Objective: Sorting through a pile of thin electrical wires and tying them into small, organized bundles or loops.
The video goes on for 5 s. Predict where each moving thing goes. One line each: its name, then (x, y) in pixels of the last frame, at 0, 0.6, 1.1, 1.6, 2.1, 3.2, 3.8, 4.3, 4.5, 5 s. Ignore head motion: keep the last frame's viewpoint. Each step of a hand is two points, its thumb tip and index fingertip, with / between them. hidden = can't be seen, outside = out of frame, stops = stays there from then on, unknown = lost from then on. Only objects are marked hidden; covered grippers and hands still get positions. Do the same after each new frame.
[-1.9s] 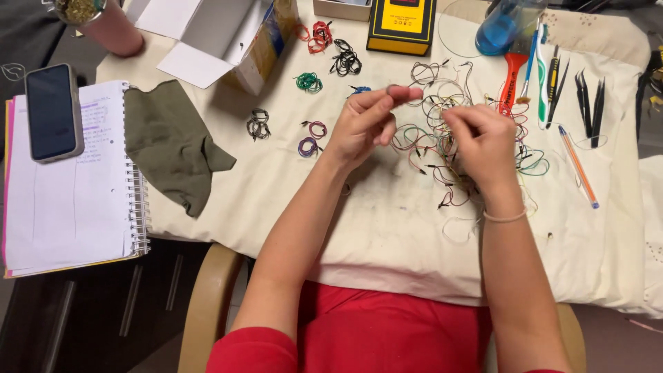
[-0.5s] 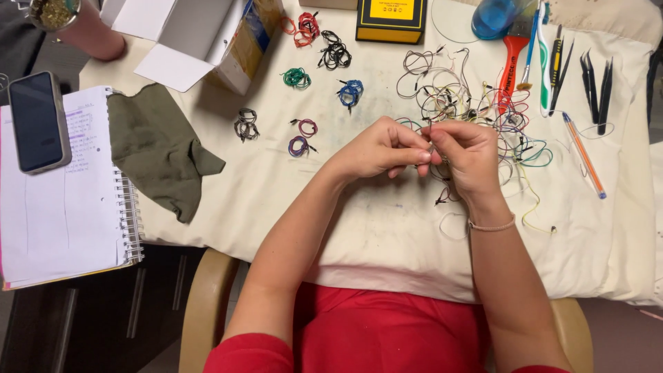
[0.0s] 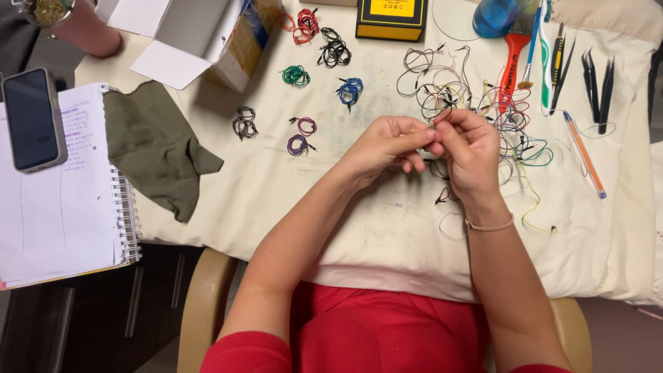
gray jumper wire: (435, 126) (431, 128) (428, 133) (422, 121) (430, 126) (439, 125) (430, 120) (423, 123) (416, 124) (380, 128)
left hand: (435, 135)/(438, 140) (429, 139)/(429, 125) (421, 138)/(425, 129) (419, 123)/(421, 118) (421, 125)/(429, 121) (428, 135)/(436, 127) (423, 122)/(428, 116) (418, 126)/(422, 116) (411, 125)/(415, 122) (380, 123)/(386, 115)
right hand: (442, 122)/(439, 119) (437, 123)/(437, 119) (436, 122)/(439, 117) (429, 126)/(432, 108) (438, 134)/(432, 113) (458, 120)/(469, 106) (439, 126)/(439, 117) (418, 137)/(441, 111) (429, 122)/(433, 116) (447, 145)/(426, 105)

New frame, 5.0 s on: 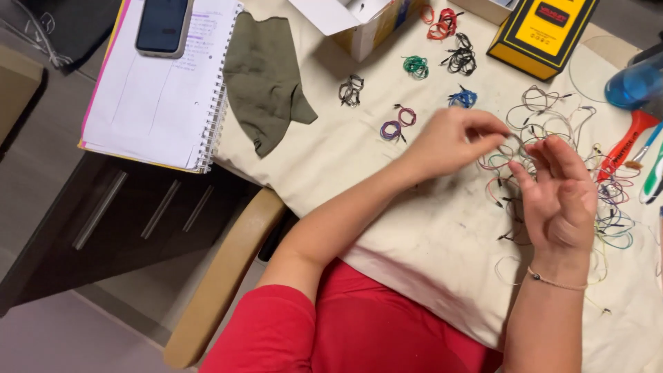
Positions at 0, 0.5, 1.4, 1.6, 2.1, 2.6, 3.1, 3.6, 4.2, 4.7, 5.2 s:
gray jumper wire: (512, 143) (352, 98) (363, 101) stops
purple jumper wire: hidden hidden (561, 160) (584, 166) (589, 166) (526, 141) (559, 193) (550, 171) (540, 161) (533, 184) (527, 171)
left hand: (503, 139)/(512, 135) (346, 96)/(349, 89) (535, 163)/(534, 167) (536, 162)/(514, 170) (533, 172)/(513, 193) (517, 105)/(533, 99) (535, 214)/(528, 228) (551, 171)/(551, 169) (540, 164)/(541, 161) (541, 191)/(544, 196) (524, 162)/(523, 182)
right hand: (571, 185)/(552, 141) (589, 190)/(572, 167) (597, 164)/(596, 165) (654, 176)/(647, 180) outside (528, 174)/(531, 170) (651, 180)/(629, 176) (549, 202)/(547, 196) (541, 175)/(538, 170) (537, 175)/(533, 170) (532, 169)/(533, 165)

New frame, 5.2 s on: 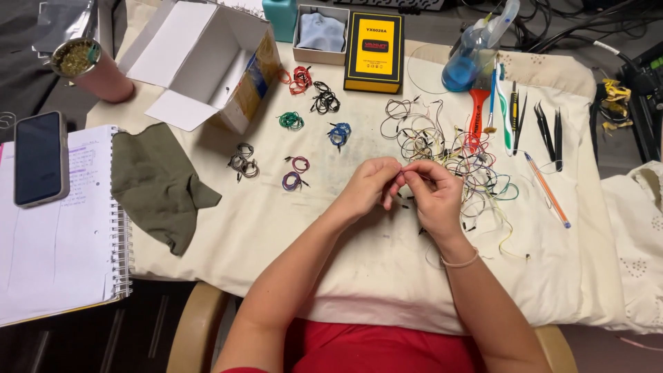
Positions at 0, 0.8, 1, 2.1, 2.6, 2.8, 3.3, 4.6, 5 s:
purple jumper wire: (401, 172) (401, 173) (397, 169) (397, 165) (402, 164) (412, 165) (408, 162) (400, 163) (400, 183)
left hand: (398, 165)/(405, 181) (402, 178)/(407, 170) (395, 171)/(400, 166) (395, 166)/(397, 164) (398, 161)/(401, 160) (407, 170)/(410, 164) (403, 165)/(405, 159) (393, 159)/(396, 159) (395, 176)/(399, 172)
right hand: (401, 170)/(401, 167) (408, 162)/(408, 161) (409, 161)/(405, 157) (395, 178)/(400, 169) (424, 159)/(431, 157) (428, 154)/(446, 149) (416, 167)/(421, 155) (405, 176)/(406, 165) (404, 193)/(400, 189)

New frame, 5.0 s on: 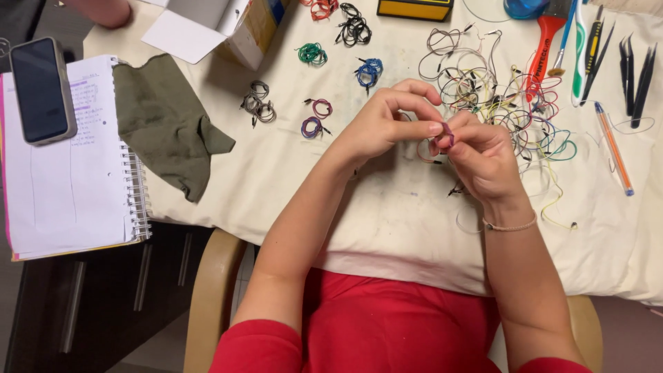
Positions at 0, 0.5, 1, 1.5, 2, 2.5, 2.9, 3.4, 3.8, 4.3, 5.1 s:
purple jumper wire: (444, 136) (314, 108) (309, 115) (315, 109) stops
green jumper wire: hidden (423, 129) (423, 129) (441, 119) (460, 109) (466, 94) (481, 90) (442, 106) (477, 138) (455, 111) (456, 107)
left hand: (437, 126)/(442, 121) (310, 101)/(305, 107) (308, 108)/(297, 101) (441, 126)/(443, 111) (436, 109)/(435, 110) (444, 96)/(436, 105) (414, 83)/(431, 99) (430, 86)/(447, 67) (465, 151)/(470, 166) (451, 114)/(448, 120) (452, 115)/(466, 112)
right hand: (444, 148)/(439, 143) (459, 116)/(458, 101) (552, 91)/(548, 82) (468, 114)/(469, 111) (511, 112)/(505, 67) (504, 98)/(488, 109) (559, 95)/(554, 101) (462, 135)/(459, 140) (527, 96)/(519, 90) (460, 125)/(457, 120) (472, 112)/(468, 110)

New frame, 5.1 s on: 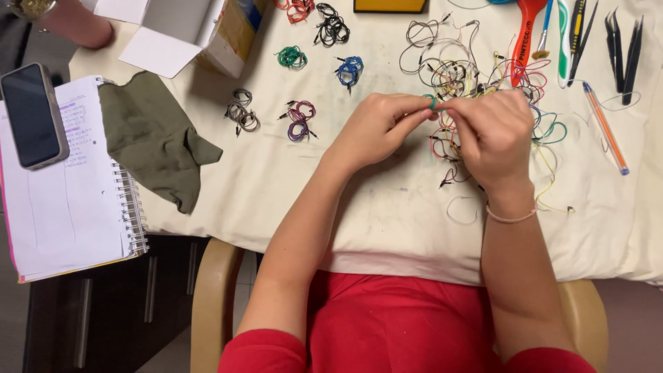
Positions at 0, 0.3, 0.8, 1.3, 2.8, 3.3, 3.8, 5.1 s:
green jumper wire: (430, 103) (440, 128) (429, 119) (432, 118) (433, 111) (434, 109) (435, 103) (432, 103)
left hand: (428, 111)/(442, 107) (441, 142)/(449, 143) (435, 130)/(433, 111) (425, 120)/(429, 109) (428, 106)/(433, 105) (426, 104)/(430, 105) (428, 106)/(432, 104) (419, 104)/(427, 98)
right hand: (446, 107)/(442, 104) (441, 122)/(434, 123) (436, 110)/(430, 109) (442, 101)/(440, 96) (447, 110)/(456, 86) (422, 124)/(449, 93) (442, 100)/(447, 94) (445, 103)/(451, 116)

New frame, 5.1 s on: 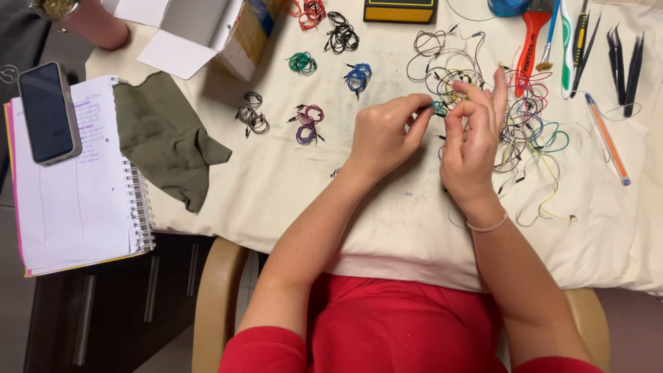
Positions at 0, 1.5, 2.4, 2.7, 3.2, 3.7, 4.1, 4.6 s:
green jumper wire: (438, 108) (445, 112) (292, 73) stops
left hand: (425, 109)/(432, 104) (434, 115)/(440, 109) (289, 70)/(273, 52) (390, 82)/(385, 63) (369, 110)/(369, 112) (451, 121)/(447, 84) (445, 114)/(450, 100) (432, 106)/(438, 100)
right hand: (451, 108)/(456, 121) (457, 118)/(464, 97) (535, 98)/(555, 72) (459, 111)/(457, 102) (488, 94)/(484, 97) (493, 94)/(494, 94) (517, 86)/(519, 85) (572, 91)/(616, 64)

